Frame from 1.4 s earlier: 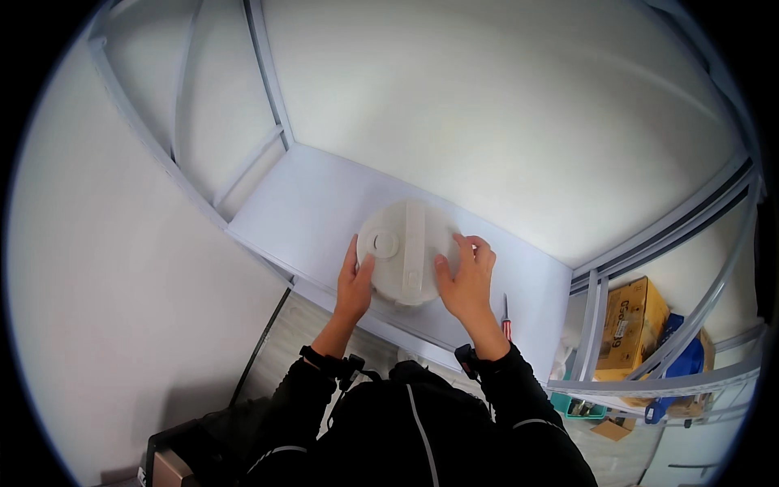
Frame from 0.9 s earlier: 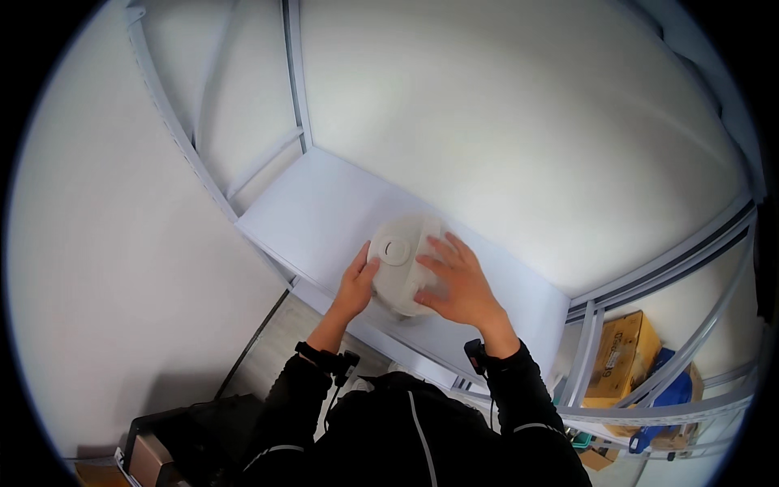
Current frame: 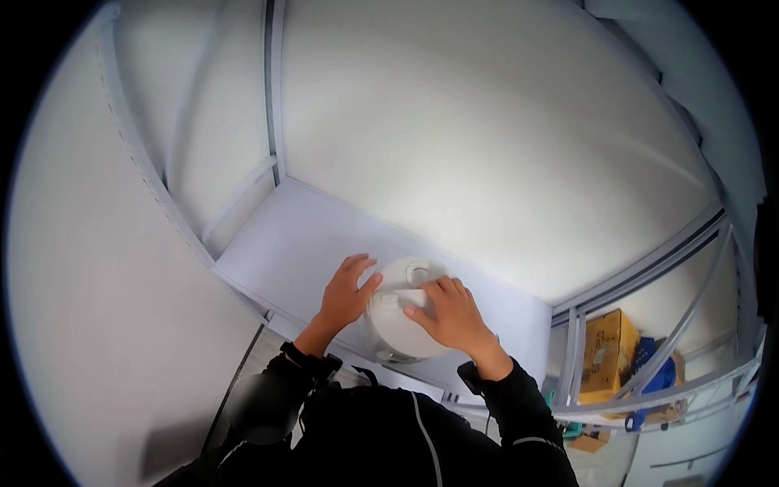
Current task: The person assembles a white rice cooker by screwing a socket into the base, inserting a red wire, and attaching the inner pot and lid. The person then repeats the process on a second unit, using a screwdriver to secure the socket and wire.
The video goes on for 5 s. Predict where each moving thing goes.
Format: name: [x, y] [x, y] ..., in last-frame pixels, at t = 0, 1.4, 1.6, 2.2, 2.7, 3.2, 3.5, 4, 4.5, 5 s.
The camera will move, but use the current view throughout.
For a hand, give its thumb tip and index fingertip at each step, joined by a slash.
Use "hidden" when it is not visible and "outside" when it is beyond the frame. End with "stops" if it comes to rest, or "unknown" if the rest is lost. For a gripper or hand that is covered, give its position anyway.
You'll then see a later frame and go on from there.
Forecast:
white outer lid with handle: [413, 307] [458, 293] [497, 300] [486, 298] [434, 298] [418, 304] [418, 299] [459, 287] [443, 291] [425, 298]
round metal inner lid: hidden hidden [486, 295] [436, 298] [395, 304] [401, 302] [405, 301] [411, 299] [411, 299] hidden
left hand: [375, 281]/[373, 261] [386, 326]/[382, 275] [382, 322]/[378, 274] [402, 315]/[408, 283] [375, 297]/[380, 274] [363, 296]/[366, 276] [369, 298]/[370, 277] [373, 303]/[375, 273] [378, 333]/[376, 272] [382, 336]/[382, 274]
right hand: [406, 312]/[422, 289] [489, 274]/[475, 286] [531, 282]/[512, 280] [521, 283]/[500, 288] [430, 274]/[438, 289] [398, 289]/[416, 293] [408, 277]/[424, 284] [483, 265]/[469, 278] [445, 276]/[451, 283] [393, 292]/[411, 288]

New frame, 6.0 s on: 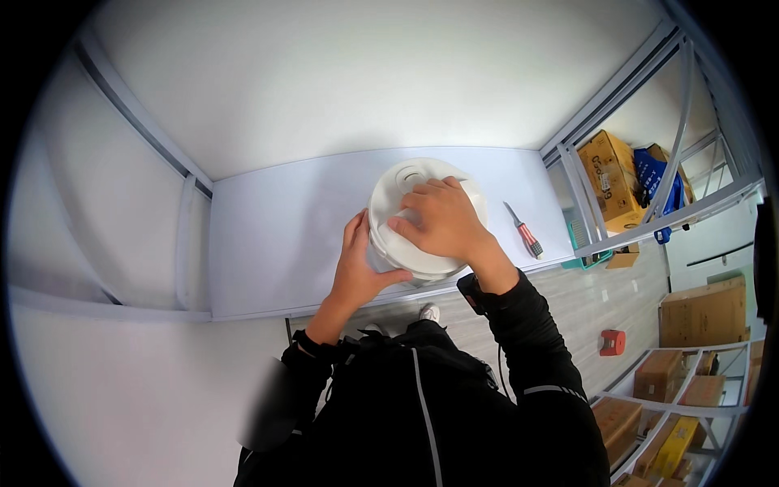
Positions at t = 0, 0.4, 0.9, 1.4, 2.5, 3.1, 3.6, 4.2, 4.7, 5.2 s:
white outer lid with handle: [427, 215] [424, 217] [423, 220] [423, 220] [423, 220] [425, 220] [425, 220] [427, 221] [421, 216] [500, 175]
right hand: [394, 225]/[407, 212] [397, 227]/[410, 216] [397, 229]/[410, 216] [395, 228]/[409, 216] [397, 231]/[407, 217] [395, 232]/[411, 219] [394, 228]/[408, 219] [399, 225]/[411, 223] [412, 202]/[417, 207] [518, 140]/[496, 143]

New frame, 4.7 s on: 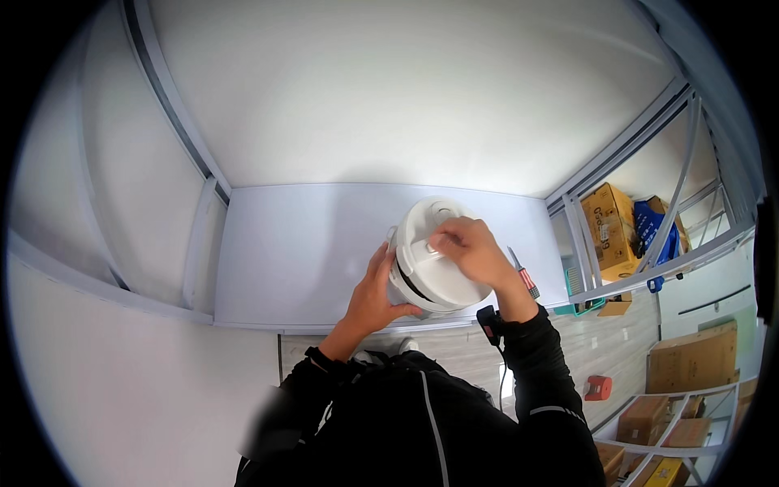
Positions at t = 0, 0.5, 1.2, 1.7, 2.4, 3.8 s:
white outer lid with handle: [444, 252] [517, 222] [531, 214] stops
round metal inner lid: hidden [506, 226] [525, 215] stops
red and black screwdriver: [523, 274] [523, 274] [523, 274] [523, 274] [520, 270] [487, 266]
left hand: [422, 315]/[390, 245] [422, 312]/[398, 251] [418, 308]/[396, 251] [444, 310]/[430, 266] [456, 309]/[441, 274] [443, 306]/[433, 259]
right hand: [434, 239]/[436, 244] [534, 191]/[514, 192] [563, 194]/[532, 189] [560, 194]/[524, 184] [515, 289]/[515, 267] [466, 279]/[477, 249]

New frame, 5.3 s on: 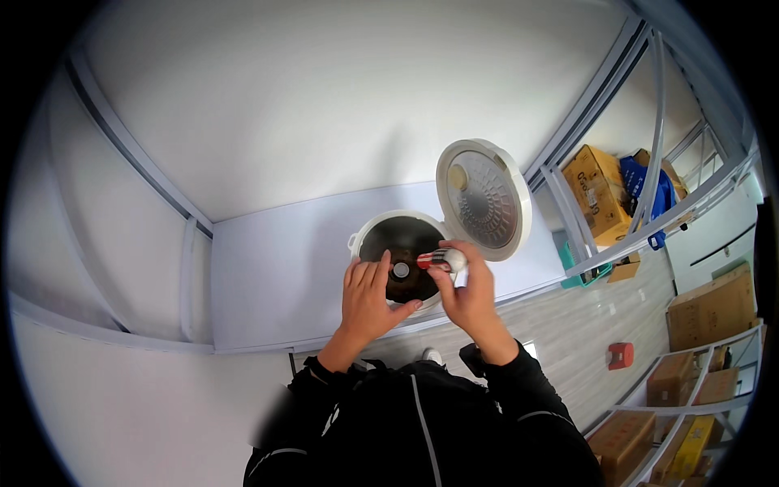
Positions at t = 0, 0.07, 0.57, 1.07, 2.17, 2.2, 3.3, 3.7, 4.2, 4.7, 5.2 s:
white rice cooker body: [402, 257] [403, 257] [403, 258] [415, 259] [410, 259] [409, 259] [400, 275] [403, 274] stops
white outer lid with handle: [488, 198] [488, 198] [489, 199] [482, 200] [458, 205] [458, 205] [406, 258] stops
red and black screwdriver: [432, 259] [443, 263] [539, 218] [476, 248] hidden hidden [493, 244] stops
left hand: [416, 304]/[387, 254] [416, 303]/[388, 254] [421, 290]/[415, 262] [476, 298]/[475, 298] [451, 290]/[452, 291] [449, 289]/[450, 290] [359, 274]/[337, 254] [364, 274]/[340, 255] [365, 274]/[343, 254] [385, 289]/[344, 258] [386, 293]/[342, 259]
right hand: [430, 272]/[450, 243] [445, 279]/[475, 248] [536, 245]/[556, 238] [483, 261]/[489, 249] [483, 222]/[483, 198] [483, 216]/[482, 193] [400, 265]/[389, 241] [394, 272]/[388, 245] [396, 272]/[390, 246] [368, 266]/[385, 248] [371, 261]/[396, 251]

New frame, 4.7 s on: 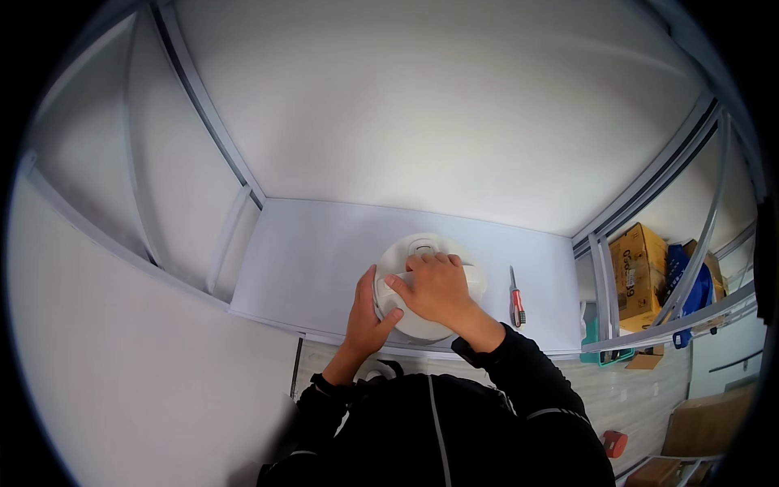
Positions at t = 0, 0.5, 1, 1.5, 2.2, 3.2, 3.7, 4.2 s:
white outer lid with handle: [430, 286] [430, 286] [417, 262] [500, 269] [516, 288] [483, 307] stops
small cream steam valve cap: hidden hidden hidden [530, 272] [540, 294] [502, 309] stops
left hand: [399, 309]/[371, 268] [399, 313]/[370, 268] [398, 317]/[389, 282] [458, 303]/[476, 296] [496, 330]/[512, 312] [468, 346]/[486, 334] [463, 349]/[484, 330] [468, 353]/[486, 333]
right hand: [389, 283]/[412, 271] [393, 279]/[420, 276] [410, 291]/[431, 279] [525, 322]/[520, 284] [542, 310]/[538, 290] [506, 314]/[503, 304] [524, 304]/[528, 285] [520, 310]/[526, 306]

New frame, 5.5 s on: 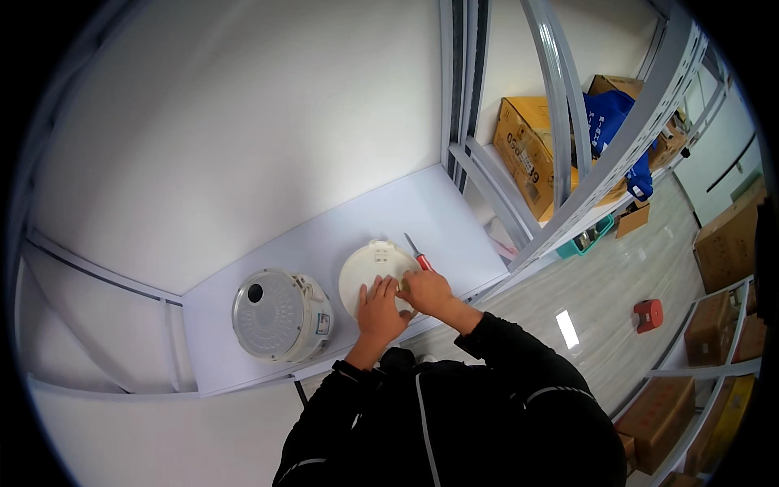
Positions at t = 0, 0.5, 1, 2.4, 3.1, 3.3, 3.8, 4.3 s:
small cream steam valve cap: [403, 285] [403, 282] [448, 266] [457, 258] stops
translucent sealing ring: hidden hidden [401, 286] [405, 288] [441, 269] [445, 262] [449, 278] hidden
right hand: [400, 296]/[409, 284] [406, 290]/[411, 276] [443, 276]/[451, 256] [406, 300]/[408, 295] [442, 283]/[445, 278] [444, 275]/[447, 270] [450, 286]/[451, 284] [436, 289]/[436, 280]

